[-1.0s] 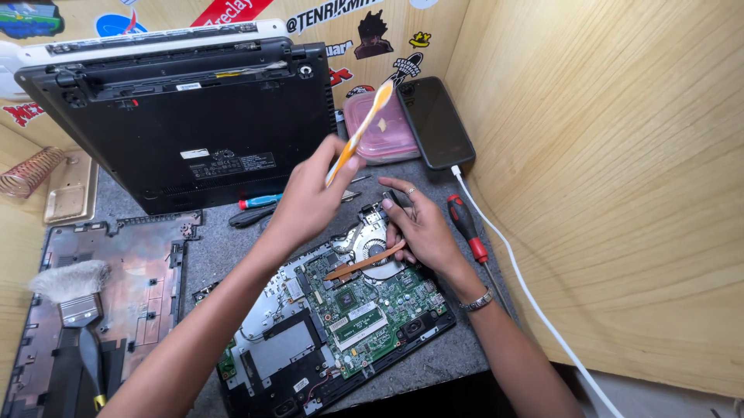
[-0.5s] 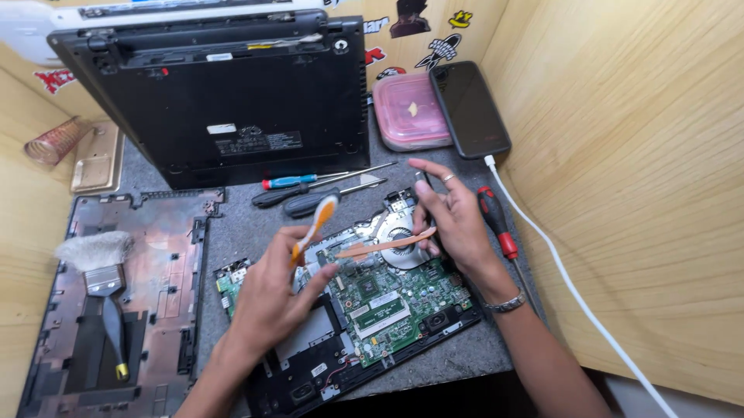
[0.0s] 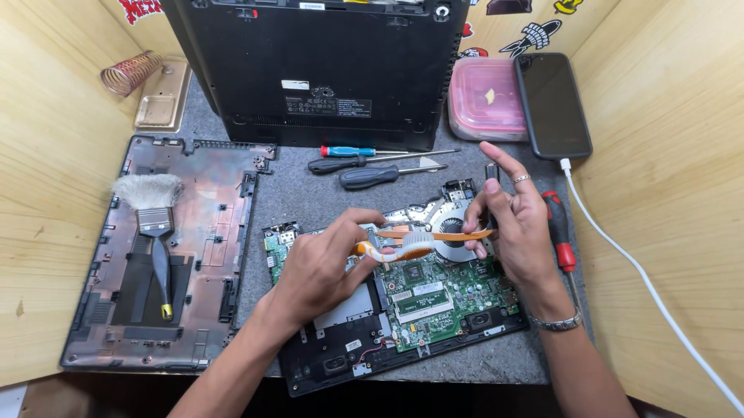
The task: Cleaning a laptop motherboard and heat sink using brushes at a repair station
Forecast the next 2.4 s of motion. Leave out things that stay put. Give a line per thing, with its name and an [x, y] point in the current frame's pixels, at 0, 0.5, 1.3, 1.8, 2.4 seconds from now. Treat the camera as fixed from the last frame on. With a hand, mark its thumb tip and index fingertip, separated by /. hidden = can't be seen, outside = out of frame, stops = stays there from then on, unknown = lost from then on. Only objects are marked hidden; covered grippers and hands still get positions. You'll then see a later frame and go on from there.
orange and white toothbrush: [388, 252] [373, 244] [335, 235] [332, 260] [373, 220]
copper heat sink with heat pipe: [448, 237] [454, 229] [425, 214] [424, 224] [448, 196]
left hand: [382, 250]/[362, 249] [390, 252]/[360, 247] [377, 248]/[335, 247] [361, 253]/[330, 253] [353, 243]/[350, 246]
right hand: [491, 182]/[484, 146] [507, 174]/[503, 141] [471, 147]/[460, 119] [467, 161]/[455, 130] [522, 149]/[518, 130]

